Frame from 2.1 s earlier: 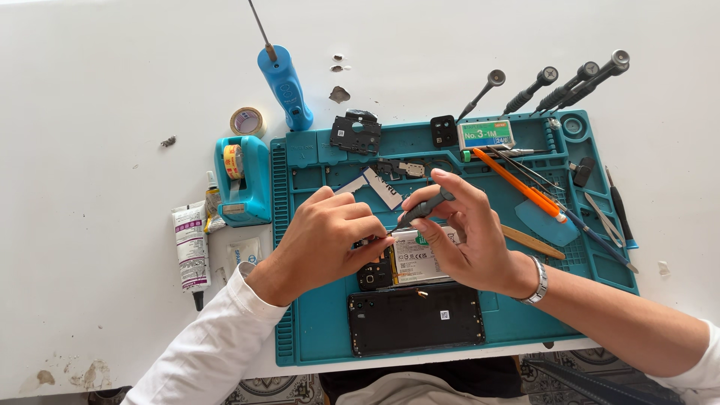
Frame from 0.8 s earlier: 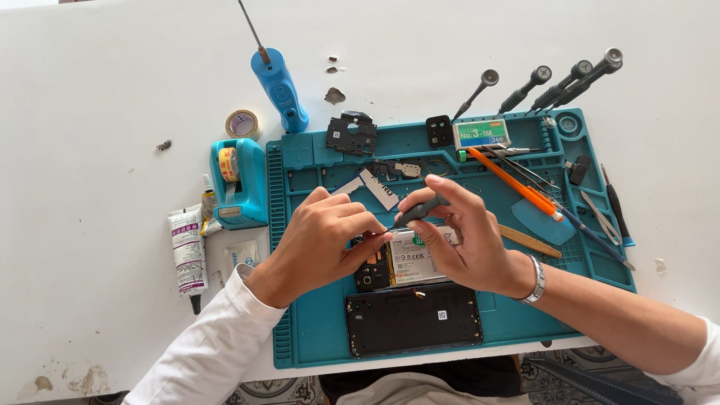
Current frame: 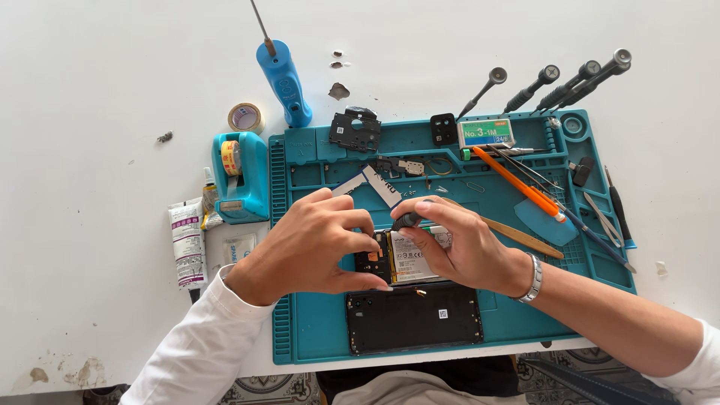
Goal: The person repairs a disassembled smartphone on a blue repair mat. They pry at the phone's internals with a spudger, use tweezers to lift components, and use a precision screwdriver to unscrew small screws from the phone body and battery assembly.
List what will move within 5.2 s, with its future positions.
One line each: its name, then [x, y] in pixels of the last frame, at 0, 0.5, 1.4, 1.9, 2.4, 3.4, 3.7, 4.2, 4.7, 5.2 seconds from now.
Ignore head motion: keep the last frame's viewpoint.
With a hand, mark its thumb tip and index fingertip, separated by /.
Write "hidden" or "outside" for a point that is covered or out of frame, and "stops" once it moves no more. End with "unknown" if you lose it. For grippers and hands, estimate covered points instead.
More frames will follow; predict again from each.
dark grey precision screwdriver: [407, 219] [405, 223] [414, 228] [412, 229] [404, 227] [399, 225] [399, 221] [400, 224] [429, 193] [445, 157]
left hand: [386, 296]/[372, 254] [387, 301]/[372, 257] [389, 252]/[375, 242] [390, 251]/[376, 240] [388, 280]/[375, 246] stops
right hand: [409, 238]/[413, 203] [405, 242]/[407, 208] [414, 246]/[431, 214] [412, 247]/[423, 216] [404, 244]/[399, 214] [406, 249]/[393, 233] [402, 253]/[388, 230] [397, 252]/[392, 229] [416, 208]/[427, 183] [431, 178]/[448, 143]

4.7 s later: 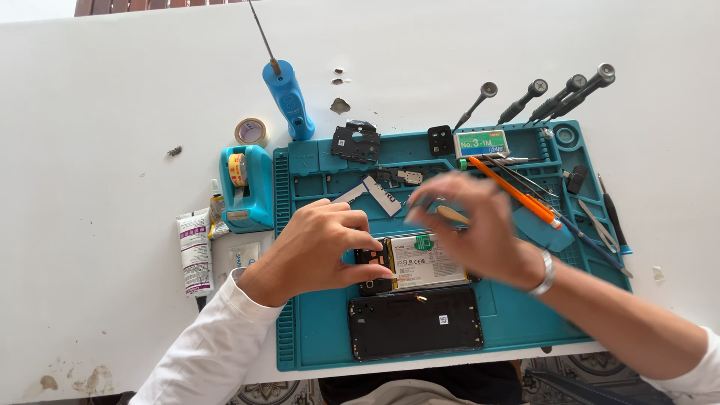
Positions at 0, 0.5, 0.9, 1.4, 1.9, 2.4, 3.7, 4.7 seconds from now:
dark grey precision screwdriver: [428, 202] [442, 168] [444, 167] [429, 204] [425, 203] [427, 205] [403, 272] [396, 290]
left hand: [389, 284]/[372, 255] [389, 282]/[372, 255] [390, 274]/[374, 249] [390, 244]/[385, 233] [381, 228]/[376, 225] [387, 242]/[382, 232] [369, 219]/[371, 229] [371, 222]/[371, 233]
right hand: [415, 217]/[425, 193] [429, 188]/[444, 154] [433, 186]/[453, 152] [424, 222]/[448, 191] [422, 220]/[442, 189] [422, 224]/[443, 191] [406, 295]/[394, 260] [415, 320]/[392, 298]

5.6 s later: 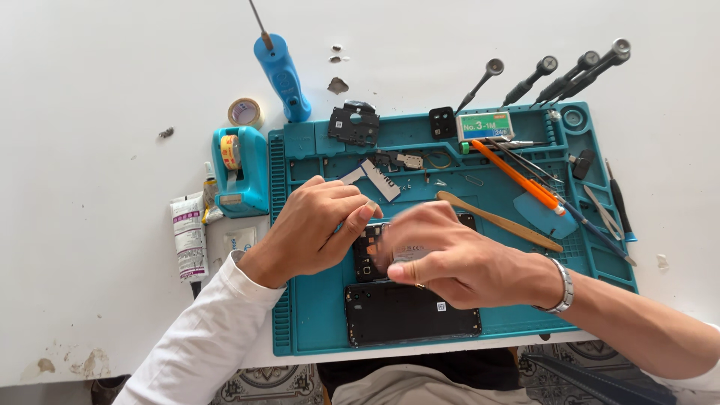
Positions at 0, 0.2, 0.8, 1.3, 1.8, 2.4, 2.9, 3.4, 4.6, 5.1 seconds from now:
dark grey precision screwdriver: [393, 271] [392, 271] [388, 294] [397, 265] [420, 222] [436, 215] [435, 212] [393, 219] [371, 233] [369, 236]
left hand: [371, 208]/[369, 222] [373, 208]/[370, 219] [372, 205]/[373, 195] [384, 200]/[372, 197] [374, 194]/[368, 192] [382, 206]/[382, 214] [378, 203]/[386, 214] [361, 189]/[355, 190] [362, 192]/[358, 189] [350, 217]/[354, 208]
right hand: [403, 287]/[387, 277] [402, 282]/[385, 280] [394, 299]/[372, 312] [399, 287]/[382, 276] [420, 248]/[433, 210] [432, 234]/[467, 208] [430, 233]/[467, 201] [397, 232]/[401, 202] [387, 265]/[368, 246] [385, 261]/[367, 247]

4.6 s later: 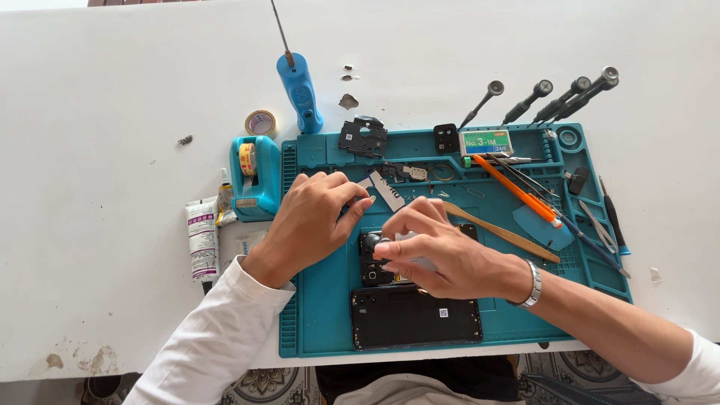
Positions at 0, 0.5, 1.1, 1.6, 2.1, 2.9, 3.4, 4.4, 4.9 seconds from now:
dark grey precision screwdriver: [377, 242] [375, 244] [381, 238] [381, 240] [427, 186] [438, 179] [434, 185] [442, 216] [435, 219]
white and blue cut card with lettering: [384, 188] [384, 188] [384, 188] [384, 188] [388, 192] [373, 193] [364, 194] stops
left hand: [369, 203]/[364, 200] [356, 226]/[361, 218] [355, 273]/[355, 245] [353, 263]/[336, 256] [375, 226]/[384, 201] [393, 233]/[390, 204] [397, 241]/[391, 228] [377, 210]/[384, 225] [379, 211]/[385, 230]
right hand: [391, 274]/[374, 253] [389, 270]/[373, 254] [390, 268]/[377, 252] [388, 256]/[383, 250] [419, 200]/[437, 182] [439, 187]/[459, 157] [445, 180]/[458, 153] [438, 229]/[482, 202] [433, 235]/[472, 205]

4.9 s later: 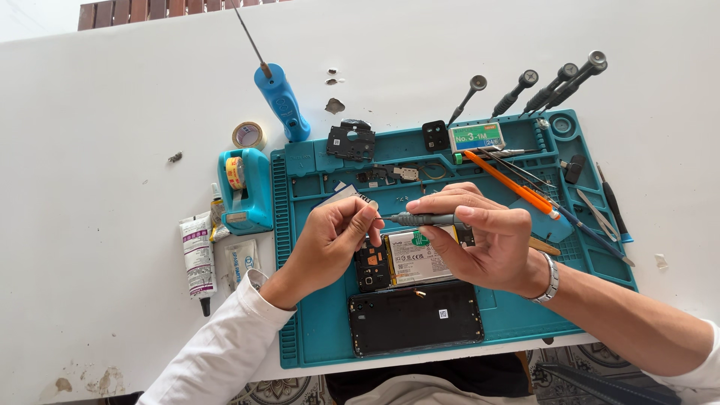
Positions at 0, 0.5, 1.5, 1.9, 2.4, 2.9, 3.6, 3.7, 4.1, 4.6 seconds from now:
dark grey precision screwdriver: [425, 219] [433, 235] [391, 280] [388, 283] [375, 286] [373, 293] [367, 304] [370, 306] [382, 275] [450, 177]
left hand: [372, 213]/[380, 231] [373, 224]/[361, 234] [364, 277]/[343, 266] [364, 278]/[343, 266] [367, 247]/[345, 256] [385, 215]/[383, 204] [393, 190]/[380, 190] [387, 185]/[376, 186] [399, 199]/[390, 196] [386, 193]/[375, 195]
right hand: [426, 234]/[459, 203] [430, 251]/[457, 219] [401, 295]/[397, 267] [399, 300]/[388, 272] [402, 319]/[376, 287] [392, 307]/[371, 302] [380, 316]/[363, 322] [379, 314]/[364, 321] [395, 282]/[382, 278] [446, 193]/[480, 158]

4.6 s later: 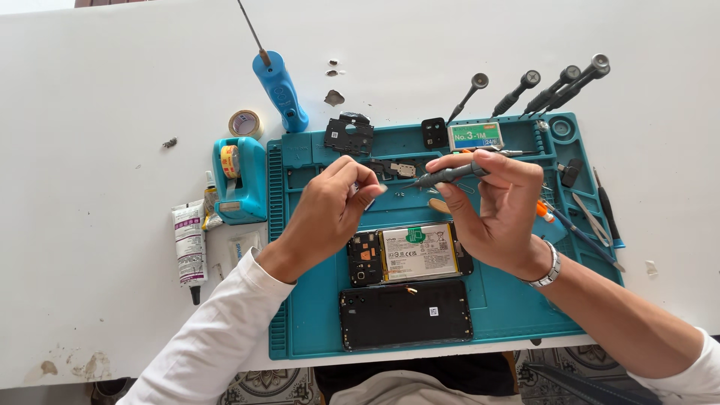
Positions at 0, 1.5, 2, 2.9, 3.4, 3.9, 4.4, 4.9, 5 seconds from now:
dark grey precision screwdriver: [448, 174] [438, 208] [437, 206] [417, 217] [392, 246] [391, 247] [387, 244] stops
left hand: [383, 187]/[372, 189] [377, 190]/[379, 215] [378, 194]/[381, 215] [346, 169]/[378, 178] [346, 170]/[378, 183] [349, 171]/[382, 184] [349, 171]/[383, 188] [357, 178]/[384, 194] [367, 182]/[382, 192]
right hand: [442, 190]/[478, 156] [434, 223]/[470, 201] [437, 220]/[470, 198] [422, 233]/[433, 196] [400, 258]/[394, 233] [401, 259]/[392, 235] [404, 279]/[386, 251] stops

